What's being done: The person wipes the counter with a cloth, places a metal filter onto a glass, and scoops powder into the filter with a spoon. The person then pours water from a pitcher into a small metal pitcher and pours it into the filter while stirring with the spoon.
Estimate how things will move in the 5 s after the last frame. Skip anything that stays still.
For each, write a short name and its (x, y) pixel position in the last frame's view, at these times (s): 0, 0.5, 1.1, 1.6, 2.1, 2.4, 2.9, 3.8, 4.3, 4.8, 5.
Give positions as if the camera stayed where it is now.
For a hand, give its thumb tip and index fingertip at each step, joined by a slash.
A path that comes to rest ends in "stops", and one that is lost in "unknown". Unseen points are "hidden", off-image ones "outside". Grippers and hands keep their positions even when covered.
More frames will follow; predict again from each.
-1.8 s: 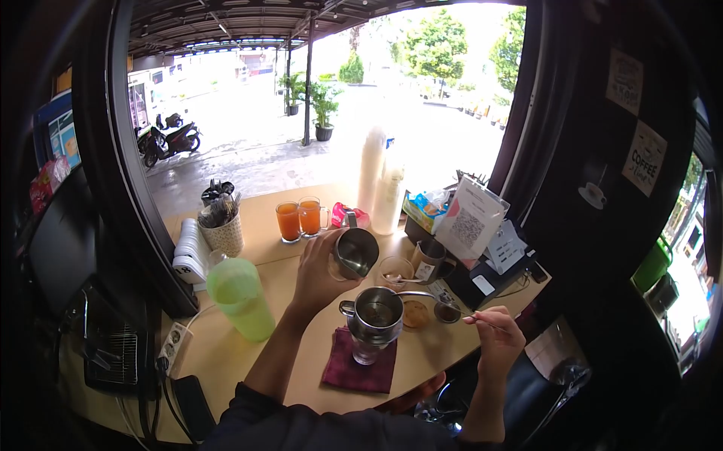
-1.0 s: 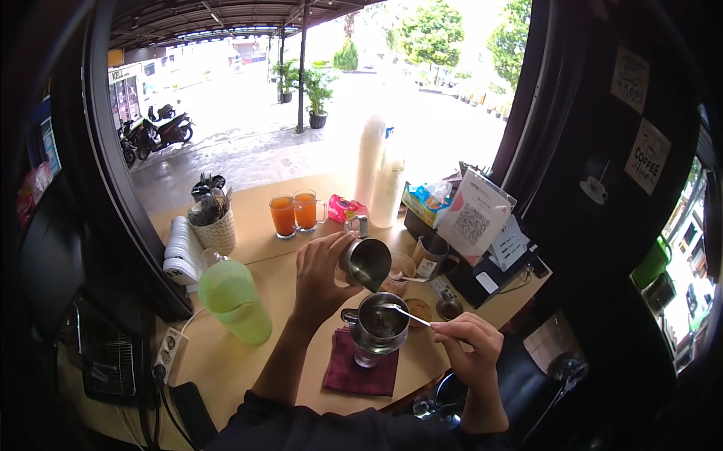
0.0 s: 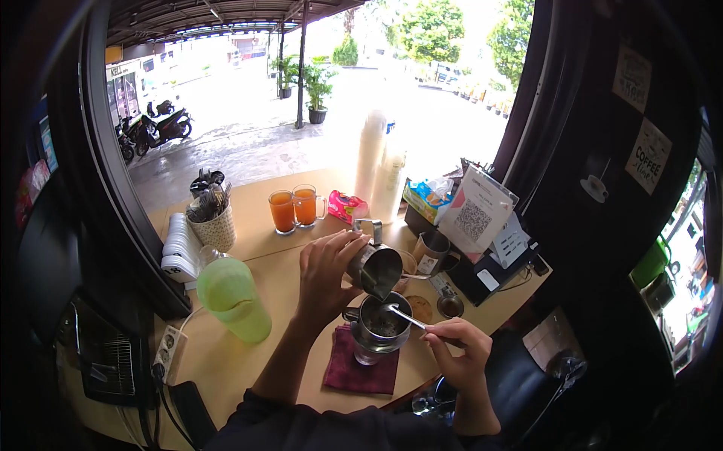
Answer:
left hand: (378, 284)/(364, 237) (368, 280)/(365, 239) (366, 278)/(368, 242) (364, 279)/(370, 244) (364, 278)/(370, 244) (363, 278)/(371, 244) (360, 278)/(371, 245) (359, 279)/(370, 248) (363, 282)/(374, 253) stops

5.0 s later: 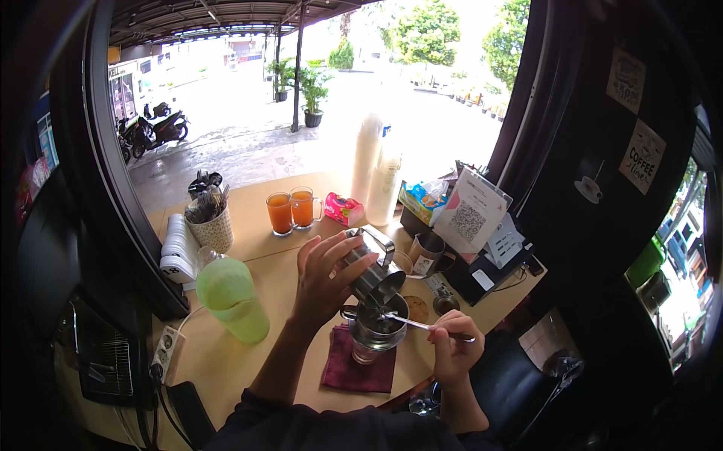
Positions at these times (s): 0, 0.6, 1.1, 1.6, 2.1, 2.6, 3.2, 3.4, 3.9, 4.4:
long thin metal spoon: (427, 326) (430, 323) (427, 315) (424, 315) (423, 318) (390, 323) (401, 317) (403, 317) (407, 313) (411, 313)
right hand: (429, 325)/(434, 328) (436, 321)/(438, 323) (433, 317)/(436, 318) (431, 318)/(435, 318) (425, 321)/(434, 320) (383, 326)/(393, 322) (394, 319)/(405, 312) (397, 318)/(408, 311) (402, 318)/(413, 311) (404, 320)/(413, 313)

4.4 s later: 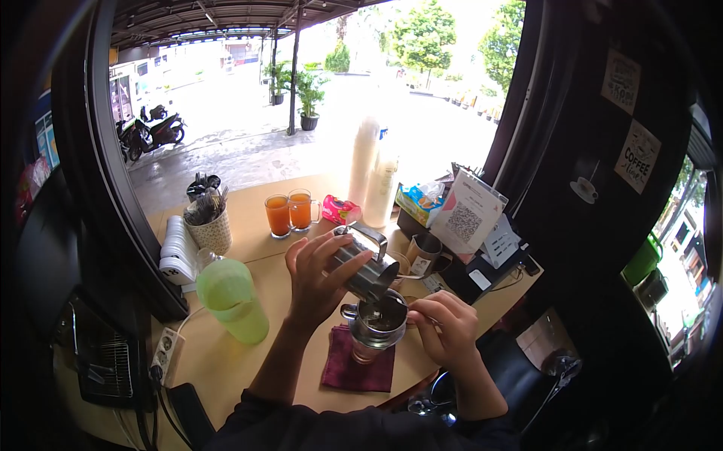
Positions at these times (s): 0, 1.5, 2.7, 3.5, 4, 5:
small metal pitcher: (366, 265) (366, 266) (366, 270) (365, 269) (363, 268) (335, 246)
long thin metal spoon: (410, 310) (415, 312) (420, 314) (425, 307) (421, 312) (414, 343)
left hand: (353, 273)/(368, 254) (350, 275)/(365, 260) (362, 282)/(376, 275) (357, 279)/(370, 275) (355, 276)/(372, 272) (351, 271)/(324, 230)
right hand: (403, 317)/(412, 310) (412, 317)/(417, 309) (419, 316)/(421, 309) (433, 308)/(428, 306) (428, 312)/(427, 307) (428, 339)/(427, 340)

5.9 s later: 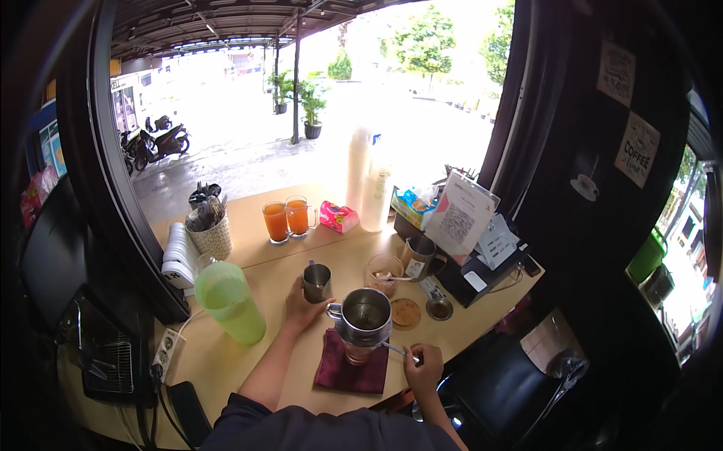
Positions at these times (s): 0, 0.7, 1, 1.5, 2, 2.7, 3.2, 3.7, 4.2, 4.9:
metal tablespoon: (393, 278) (393, 278) (393, 278) (399, 276) (396, 272) (393, 266) (399, 265) (412, 263) stops
left hand: (331, 301)/(308, 278) (320, 301)/(293, 274) (321, 321)/(313, 290) (351, 349)/(352, 305) stops
right hand: (408, 351)/(416, 354) (421, 346)/(427, 343) (425, 309)/(431, 298) (399, 276)/(399, 272) (399, 264)/(399, 267) (401, 267)/(402, 269) (412, 264)/(408, 269) (430, 270)/(424, 271) stops

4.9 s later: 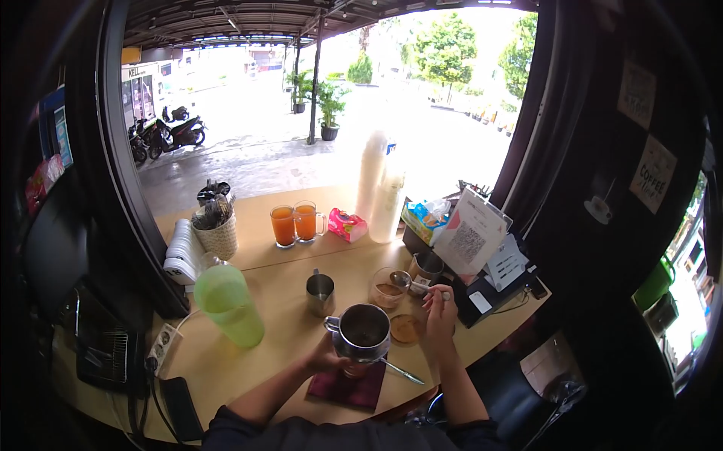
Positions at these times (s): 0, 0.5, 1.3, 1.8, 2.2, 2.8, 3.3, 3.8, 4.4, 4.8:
metal tablespoon: (418, 286) (415, 289) (416, 289) (428, 288) (411, 319) (394, 339) (418, 290) (399, 294) (419, 284) (421, 288)
left hand: (352, 365)/(354, 316) (351, 364)/(356, 317) (352, 362)/(363, 322) (354, 367)/(362, 312) (355, 365)/(363, 311) (355, 365)/(365, 313) (351, 362)/(367, 320) (355, 366)/(368, 316) (352, 362)/(367, 324) (356, 365)/(365, 312)
right hand: (437, 290)/(431, 290) (434, 292)/(428, 292) (438, 292)/(432, 291) (465, 298)/(456, 297) (461, 331)/(451, 329) (417, 355)/(413, 350) (453, 294)/(445, 293) (412, 292)/(408, 293) (445, 290)/(438, 288) (442, 293)/(435, 291)

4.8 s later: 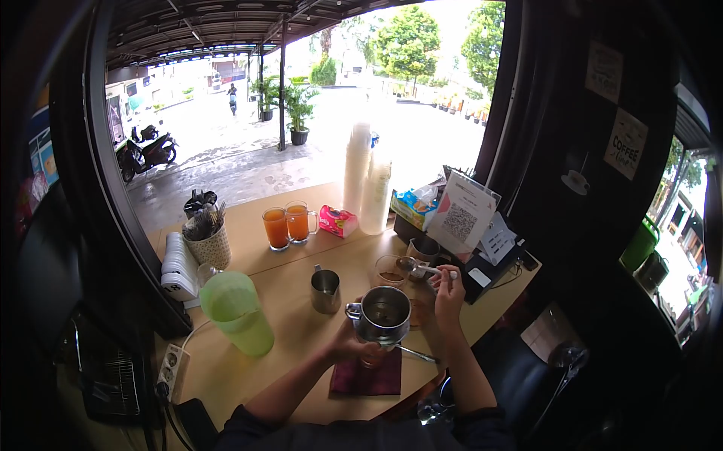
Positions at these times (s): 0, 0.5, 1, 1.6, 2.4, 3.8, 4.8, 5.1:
metal tablespoon: (425, 268) (437, 264) (433, 295) (416, 321) (416, 313) (426, 276) (403, 282) (403, 282)
left hand: (381, 350)/(379, 298) (381, 349)/(377, 298) (379, 348)/(382, 306) (380, 347)/(380, 299) (379, 346)/(383, 304) (377, 346)/(381, 306) (370, 352)/(369, 306) (344, 344)/(339, 316)
right hand: (446, 271)/(439, 270) (467, 266)/(458, 265) (481, 283)/(469, 287) (443, 314)/(438, 315) (441, 312)/(436, 314) (450, 273)/(443, 275) (432, 338)/(435, 330) (381, 379)/(385, 375)

